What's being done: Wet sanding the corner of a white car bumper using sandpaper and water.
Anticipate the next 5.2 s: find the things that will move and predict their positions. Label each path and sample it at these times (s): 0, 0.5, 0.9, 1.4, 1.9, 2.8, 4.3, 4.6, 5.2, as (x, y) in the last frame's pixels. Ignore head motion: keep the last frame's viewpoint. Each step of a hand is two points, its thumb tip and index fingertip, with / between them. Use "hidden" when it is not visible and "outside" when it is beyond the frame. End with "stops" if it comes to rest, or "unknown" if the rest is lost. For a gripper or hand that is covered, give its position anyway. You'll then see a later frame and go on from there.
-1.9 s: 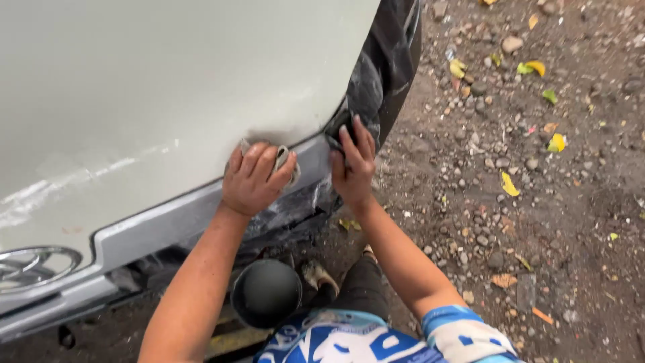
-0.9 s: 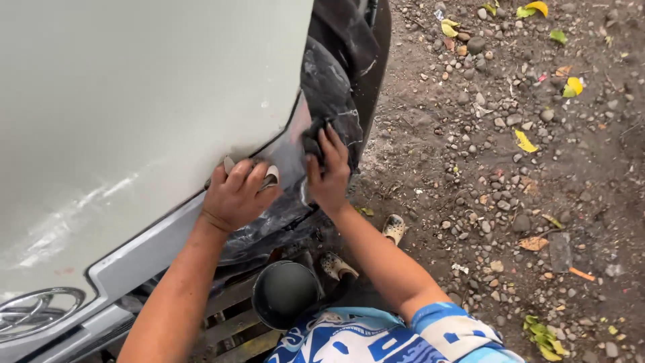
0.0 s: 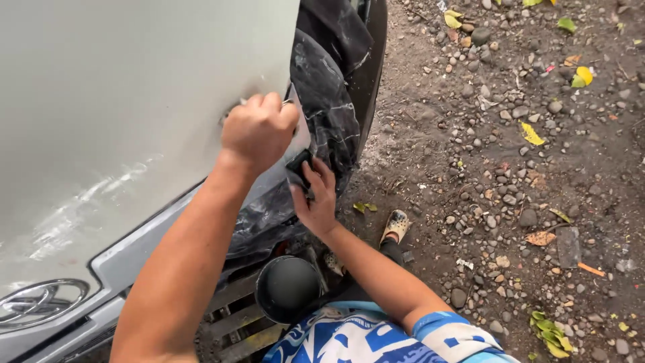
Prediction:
beige cloth rag: (247, 107) (244, 97) (228, 78) (229, 76) (229, 73) (227, 78) (228, 76) stops
black sanding block: (300, 167) (305, 131) (308, 138) (309, 164) (320, 124) (304, 155) (305, 116) (312, 126) (324, 161)
left hand: (287, 120)/(280, 125) (287, 113)/(278, 119) (264, 99)/(255, 108) (261, 95)/(255, 103) (263, 92)/(255, 100) (260, 94)/(254, 99) (263, 96)/(257, 97) stops
right hand: (294, 182)/(304, 161) (299, 151)/(310, 128) (303, 156)/(313, 134) (301, 173)/(312, 154) (314, 144)/(325, 123) (295, 169)/(304, 153) (302, 142)/(302, 127) (304, 145)/(311, 130) (314, 160)/(323, 153)

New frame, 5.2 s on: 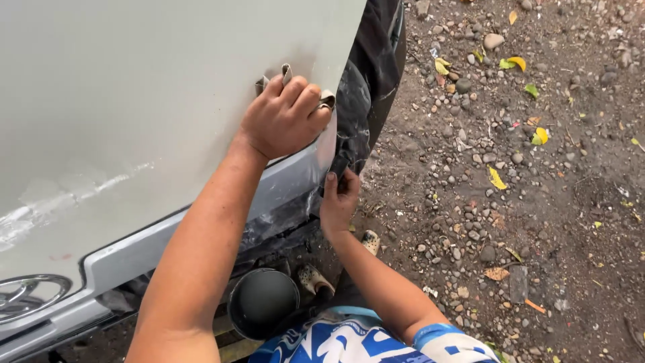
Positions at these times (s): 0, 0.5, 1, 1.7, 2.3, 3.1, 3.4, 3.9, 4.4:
beige cloth rag: (291, 85) (287, 78) (282, 204) (368, 235) (298, 283) (288, 277) (290, 280) (304, 277) (207, 133)
black sanding block: (342, 177) (354, 205) (406, 225) (412, 241) (321, 289) (308, 294) (326, 289) (357, 342) (388, 316)
folded gray and yellow sandpaper: hidden hidden hidden (406, 246) (309, 291) (301, 303) (306, 299) (322, 301) (360, 278)
left hand: (320, 111)/(314, 111) (321, 110)/(324, 107) (319, 197)/(342, 164) (393, 244)/(364, 224) (323, 312)/(307, 290) (293, 304)/(299, 298) (294, 305)/(300, 301) (309, 307)/(313, 299) (244, 166)/(206, 129)
right hand: (333, 175)/(340, 169) (346, 214)/(356, 201) (406, 224)/(409, 214) (416, 240)/(414, 224) (337, 309)/(327, 290) (322, 309)/(318, 293) (341, 296)/(331, 279) (335, 315)/(328, 291) (376, 272)/(372, 270)

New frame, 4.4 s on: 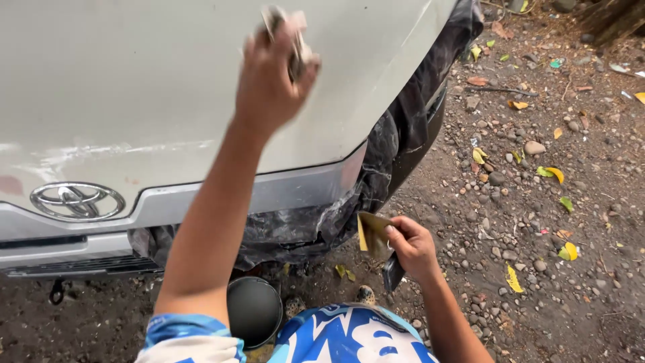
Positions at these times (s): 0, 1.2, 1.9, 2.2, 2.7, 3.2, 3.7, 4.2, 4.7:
beige cloth rag: (289, 42) (292, 61) stops
black sanding block: (393, 272) (392, 261) (392, 261) (391, 261) (425, 231) (381, 241) (343, 249) (357, 252) (364, 249)
folded gray and yellow sandpaper: (373, 233) (375, 203) (371, 198) (368, 199) (302, 227) (280, 237) (310, 212) (322, 205) (343, 207)
left hand: (317, 67)/(300, 23) (367, 201)/(365, 181) (375, 229)/(383, 208) (370, 225)/(380, 213) (274, 214)/(284, 208) (253, 225)/(262, 221) (287, 212)/(286, 203) (317, 216)/(318, 201) (335, 228)/(319, 199)
right hand: (390, 229)/(386, 228) (392, 218)/(389, 219) (389, 220)/(382, 218) (387, 219)/(382, 220) (421, 184)/(417, 185) unknown

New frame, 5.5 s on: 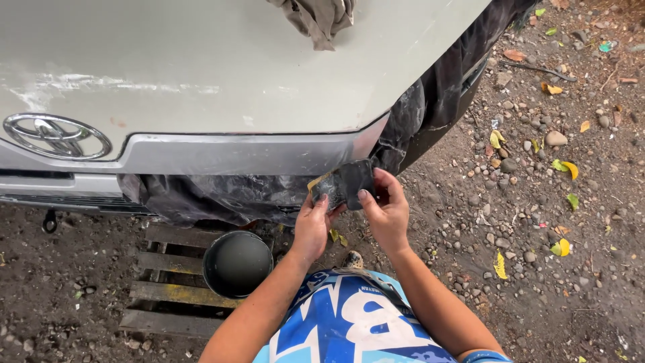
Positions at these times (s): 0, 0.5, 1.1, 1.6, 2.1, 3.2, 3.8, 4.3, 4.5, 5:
beige cloth rag: (321, 16) (321, 16) (321, 16) (321, 16) (304, 235) (294, 279) outside (519, 362) (551, 185) (503, 97)
black sanding block: (358, 184) (327, 188) (306, 186) (330, 248) (323, 347) (323, 358) outside (431, 337) (509, 288) (445, 264)
folded gray and yellow sandpaper: (328, 189) (305, 184) (313, 184) (330, 248) (323, 347) (323, 358) (370, 340) (449, 310) (508, 288) (443, 264)
left hand: (325, 195)/(329, 183) (311, 195)/(317, 182) (314, 199)/(305, 180) (337, 248)/(316, 236) (319, 346)/(304, 346) (320, 354)/outside outside (473, 340)/(456, 347) (515, 287)/(495, 311) (461, 248)/(434, 253)
right hand: (361, 193)/(373, 172) (325, 209)/(331, 181) (327, 199)/(324, 174) (373, 154)/(385, 112) (313, 219)/(299, 218) (285, 284)/(282, 280) (323, 355)/outside outside (615, 224)/(626, 226) (558, 137)/(547, 118)

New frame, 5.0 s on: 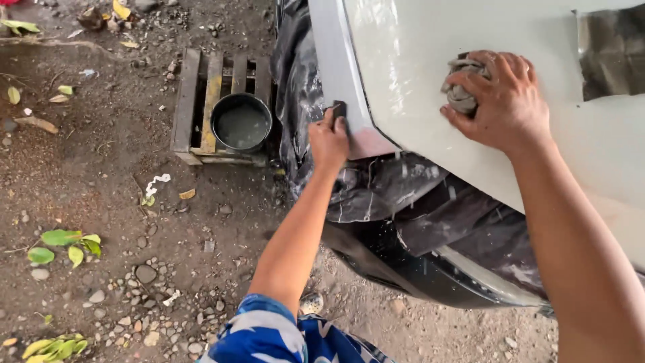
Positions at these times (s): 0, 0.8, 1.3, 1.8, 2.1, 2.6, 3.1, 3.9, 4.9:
beige cloth rag: (464, 87) (469, 82) (466, 82) (460, 81) (453, 103) (454, 96) (451, 95) (454, 102) (454, 95)
black sanding block: (339, 114) (362, 121) (380, 142) (380, 145) (376, 140) (378, 136) (356, 139) (325, 151) (343, 137)
folded gray and yellow sandpaper: (339, 112) (362, 120) (384, 143) (384, 146) (376, 139) (378, 134) (355, 137) (328, 151) (343, 137)
left hand: (351, 122)/(345, 107) (373, 149)/(381, 123) (380, 155)/(391, 133) (377, 158)/(384, 132) (377, 153)/(373, 128) (369, 151)/(360, 140) (370, 149)/(361, 132) (336, 158)/(333, 142) (349, 143)/(333, 126)
right hand: (446, 107)/(455, 81) (451, 102)/(461, 80) (452, 101)/(463, 80) (454, 101)/(462, 78) (459, 117)/(446, 101) (452, 117)/(445, 95) (454, 110)/(446, 92) (454, 113)/(444, 94) (453, 108)/(450, 92)

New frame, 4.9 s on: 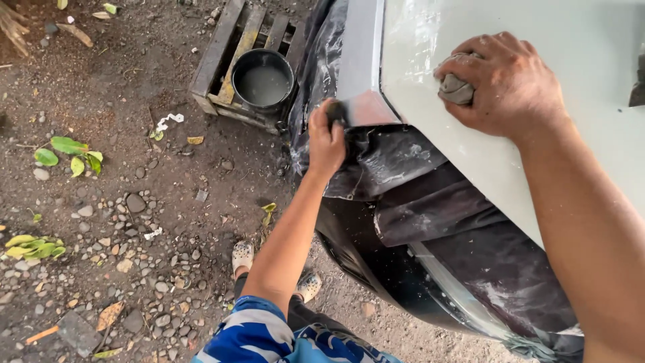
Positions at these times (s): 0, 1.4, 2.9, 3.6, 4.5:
black sanding block: (336, 115) (334, 121) (359, 123) (328, 114) (333, 112)
folded gray and yellow sandpaper: (336, 114) (335, 120) (361, 122) (330, 113) (337, 110)
left hand: (340, 123)/(328, 100) (342, 139)/(333, 118) (357, 135)/(349, 107) (338, 132)/(332, 108) (344, 129)/(342, 104)
right hand: (449, 97)/(449, 77) (448, 109)/(444, 85) (450, 105)/(441, 82) (445, 100)/(435, 78) (447, 98)/(436, 77)

